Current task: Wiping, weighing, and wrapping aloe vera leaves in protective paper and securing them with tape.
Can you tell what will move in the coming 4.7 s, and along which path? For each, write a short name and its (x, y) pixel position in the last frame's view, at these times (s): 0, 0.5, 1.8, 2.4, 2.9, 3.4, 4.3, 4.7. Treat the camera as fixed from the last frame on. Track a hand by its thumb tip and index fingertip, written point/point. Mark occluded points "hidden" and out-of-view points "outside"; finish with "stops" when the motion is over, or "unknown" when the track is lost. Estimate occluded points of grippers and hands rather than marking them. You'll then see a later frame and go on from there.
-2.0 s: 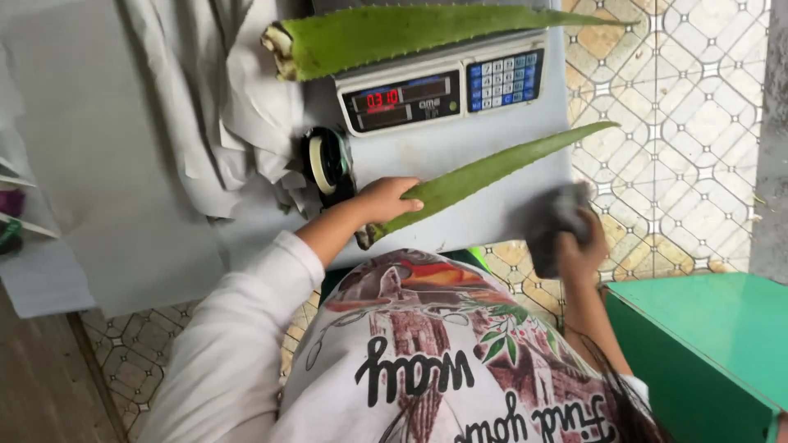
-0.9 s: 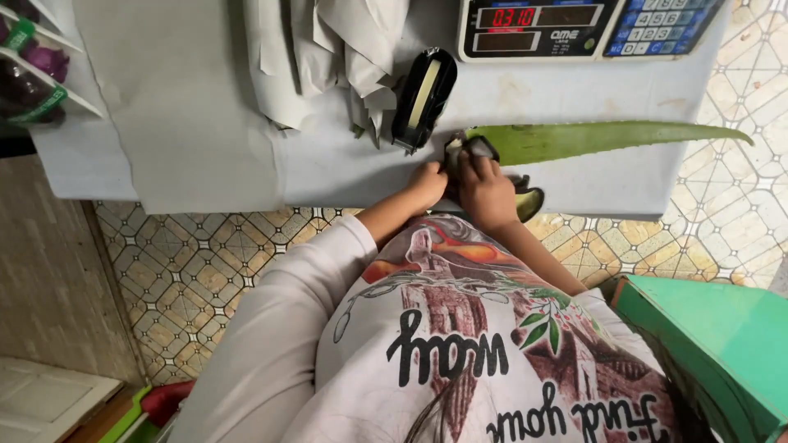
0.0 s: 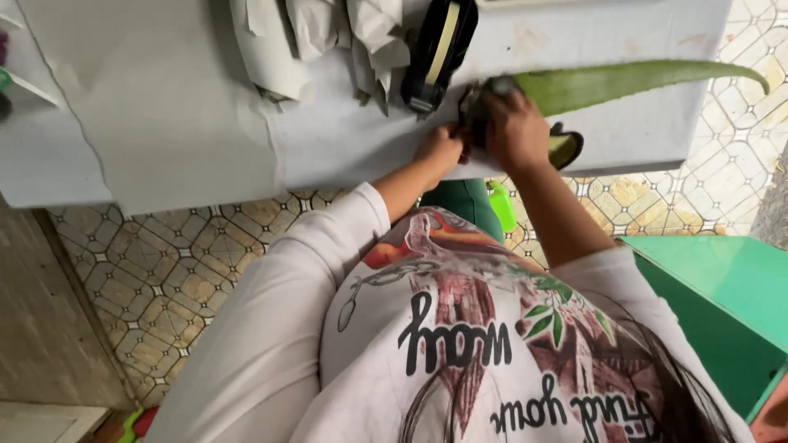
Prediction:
long green aloe vera leaf: (597, 84) (593, 87) (590, 84) (591, 84) (593, 74) (584, 80) (590, 70) (594, 66)
right hand: (493, 120)/(484, 95) (486, 112)/(481, 81) (482, 127)/(474, 107) (483, 108)/(478, 80) (487, 122)/(480, 93) (482, 125)/(467, 108) (479, 134)/(467, 119) (480, 121)/(465, 114)

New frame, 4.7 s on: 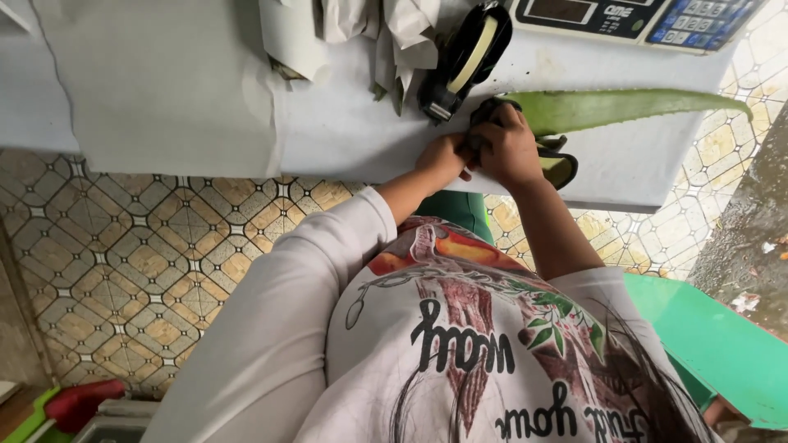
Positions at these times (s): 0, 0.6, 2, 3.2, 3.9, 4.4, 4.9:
long green aloe vera leaf: (601, 106) (618, 99) (664, 91) (655, 105) (584, 133) (591, 133) (603, 133)
gray and green wiping cloth: (507, 135) (546, 170) (624, 133) (731, 143) (626, 144) (649, 153) (758, 187)
left hand: (472, 148)/(477, 155) (444, 128)/(445, 93) (537, 127)/(555, 82) (551, 132)/(544, 113) (483, 166)/(471, 147) (481, 165)/(470, 146) (490, 165)/(479, 146)
right hand: (486, 138)/(474, 129) (566, 163)/(578, 134) (602, 130)/(617, 104) (773, 126)/(771, 111) (602, 145)/(611, 131) (634, 134)/(645, 121) outside

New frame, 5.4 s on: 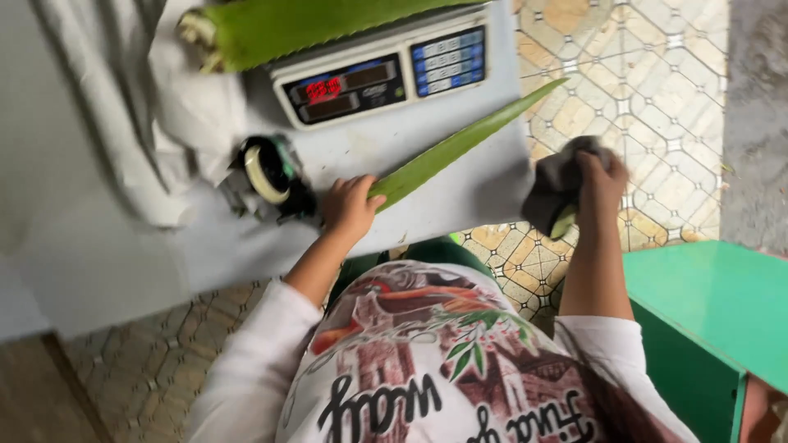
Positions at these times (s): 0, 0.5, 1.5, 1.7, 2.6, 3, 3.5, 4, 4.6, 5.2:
long green aloe vera leaf: (456, 145) (474, 175) (461, 146) (448, 151) (427, 171) (419, 175) stops
gray and green wiping cloth: (560, 187) (566, 190) (485, 216) (449, 200) (376, 222) (379, 216) (379, 212) (382, 217) (371, 222) (377, 213)
left hand: (383, 198)/(374, 183) (372, 231)/(365, 217) (389, 198)/(386, 165) (364, 212)/(361, 194) (340, 246)/(345, 241) (332, 249)/(339, 240) (333, 245)/(340, 241) (334, 244)/(339, 237) (337, 243)/(346, 238) (315, 259)/(314, 251)
right hand: (581, 154)/(588, 155) (586, 163)/(580, 113) (476, 190)/(482, 168) (439, 184)/(446, 163) (365, 224)/(362, 213) (366, 217)/(360, 208) (366, 206)/(363, 195) (367, 221)/(359, 215) (349, 239)/(338, 235) (349, 232)/(338, 221)

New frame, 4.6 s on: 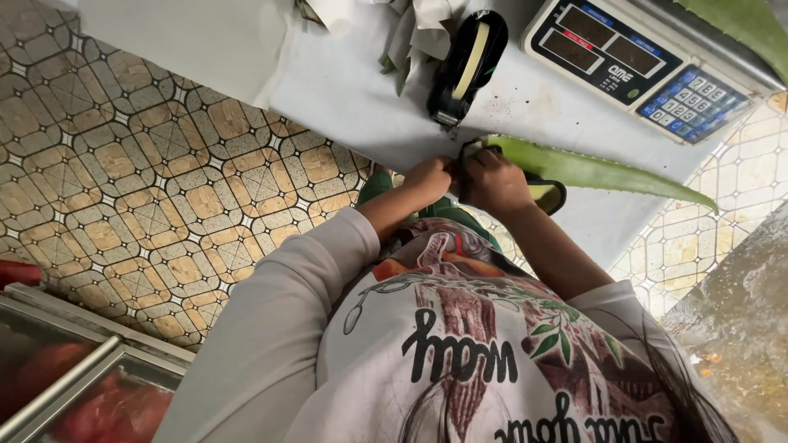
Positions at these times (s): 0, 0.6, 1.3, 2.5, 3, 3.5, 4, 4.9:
long green aloe vera leaf: (589, 171) (579, 167) (617, 140) (614, 162) (617, 195) (606, 178) (610, 177) (573, 182)
gray and green wiping cloth: (505, 178) (504, 173) (529, 208) (594, 255) (584, 252) (598, 221) (679, 240) (631, 211)
left hand: (453, 170)/(452, 170) (434, 171)/(427, 161) (529, 142)/(538, 131) (530, 180)/(538, 157) (529, 195)/(541, 178) (506, 180)/(514, 161) (499, 170)/(513, 159) (442, 174)/(424, 156)
right hand: (469, 177)/(462, 165) (464, 169)/(461, 152) (471, 172)/(479, 158) (628, 237)/(626, 237) (619, 234)/(619, 228) (575, 191)/(586, 179) (726, 228)/(734, 221) (642, 189)/(667, 185)

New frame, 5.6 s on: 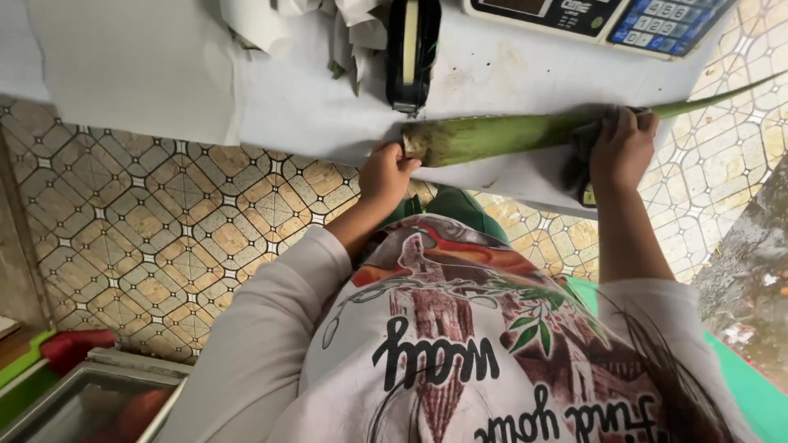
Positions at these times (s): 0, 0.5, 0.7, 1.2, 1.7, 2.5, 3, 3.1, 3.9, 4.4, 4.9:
long green aloe vera leaf: (554, 129) (562, 128) (559, 128) (563, 128) (563, 126) (559, 124) (580, 121) (564, 125) (570, 118) stops
gray and green wiping cloth: (597, 150) (474, 157) (487, 146) (479, 145) (478, 145) (491, 149) (509, 136) (485, 141) (490, 140) (476, 118) (468, 120)
left hand: (419, 162)/(401, 162) (410, 156)/(402, 155) (414, 157)/(402, 161) (408, 159)/(405, 156) (412, 160)/(402, 161) (401, 140)/(403, 146) (405, 139)/(404, 147) (403, 145)/(402, 149) (404, 138)/(409, 144) (409, 150)/(408, 150) (407, 150)/(406, 151)
right hand: (605, 122)/(621, 111) (415, 151)/(405, 134) (461, 138)/(451, 124) (420, 144)/(411, 133) (422, 160)/(419, 144) (427, 168)/(433, 168) (456, 157)/(459, 147) (422, 163)/(428, 163) (454, 160)/(455, 159) (416, 155)/(416, 147) (409, 151)/(403, 145)

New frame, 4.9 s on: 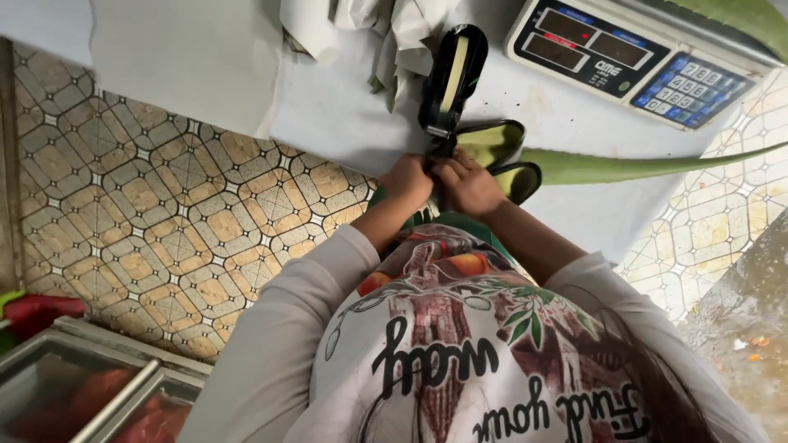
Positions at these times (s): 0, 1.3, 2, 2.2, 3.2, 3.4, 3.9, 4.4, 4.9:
long green aloe vera leaf: (585, 169) (620, 170) (574, 169) (527, 166) (560, 182) (547, 179) stops
gray and green wiping cloth: (495, 155) (502, 175) (652, 182) (618, 178) (686, 198) (744, 224) (705, 247) (559, 197) (609, 206)
left hand: (431, 173)/(429, 173) (443, 141)/(432, 168) (446, 165)/(442, 172) (441, 167)/(435, 172) (408, 154)/(403, 160) (410, 155)/(409, 161) (403, 148)/(404, 159) (401, 160)/(393, 161) (406, 168)/(400, 167)
right hand: (436, 175)/(430, 168) (455, 213)/(441, 210) (611, 182)/(622, 148) (570, 182)/(579, 152) (617, 208)/(653, 171) outside (747, 246)/(759, 233) (506, 181)/(510, 173) (571, 191)/(586, 170)

